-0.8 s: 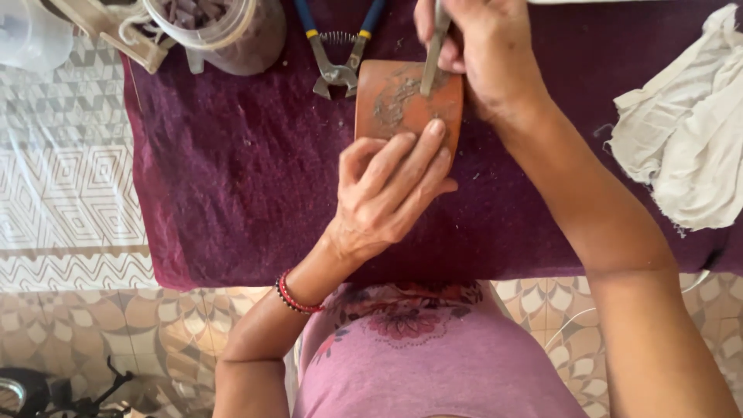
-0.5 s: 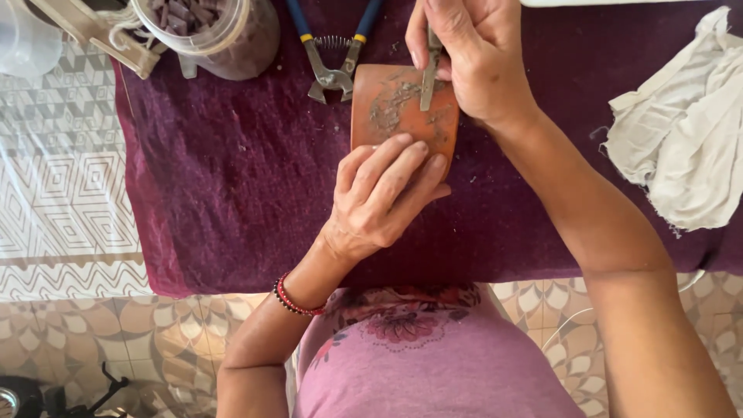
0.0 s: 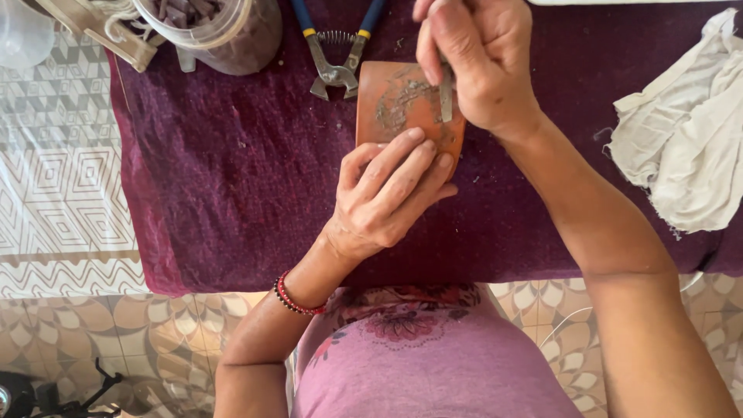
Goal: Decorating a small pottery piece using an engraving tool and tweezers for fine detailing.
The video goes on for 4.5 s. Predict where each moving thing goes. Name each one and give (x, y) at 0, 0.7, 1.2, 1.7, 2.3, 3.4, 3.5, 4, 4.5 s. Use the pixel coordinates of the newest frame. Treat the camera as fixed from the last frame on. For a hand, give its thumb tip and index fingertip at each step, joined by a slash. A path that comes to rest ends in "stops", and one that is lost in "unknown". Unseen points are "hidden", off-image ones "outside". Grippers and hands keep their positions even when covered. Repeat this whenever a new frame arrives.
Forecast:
flat metal tweezers tool: (445, 70) (447, 63) (453, 57) (466, 40) (462, 51) (489, 42) (500, 43) (482, 20) (477, 39)
left hand: (452, 178)/(449, 162) (452, 178)/(449, 165) (452, 175)/(449, 162) (454, 175)/(448, 162) (456, 176)/(450, 162) (464, 188)/(429, 150) (467, 184)/(441, 146) (465, 178)/(439, 134) (461, 176)/(439, 135)
right hand: outside/(419, 29) (431, 30)/(419, 34) (452, 7)/(434, 8) outside/(450, 25) outside/(436, 16) outside/(474, 17) outside outside outside

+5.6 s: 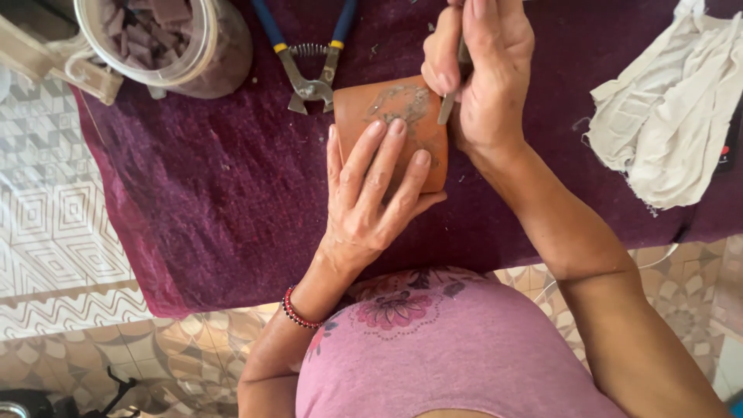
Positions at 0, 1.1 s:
right hand: outside/(447, 15) (452, 17)/(431, 32)

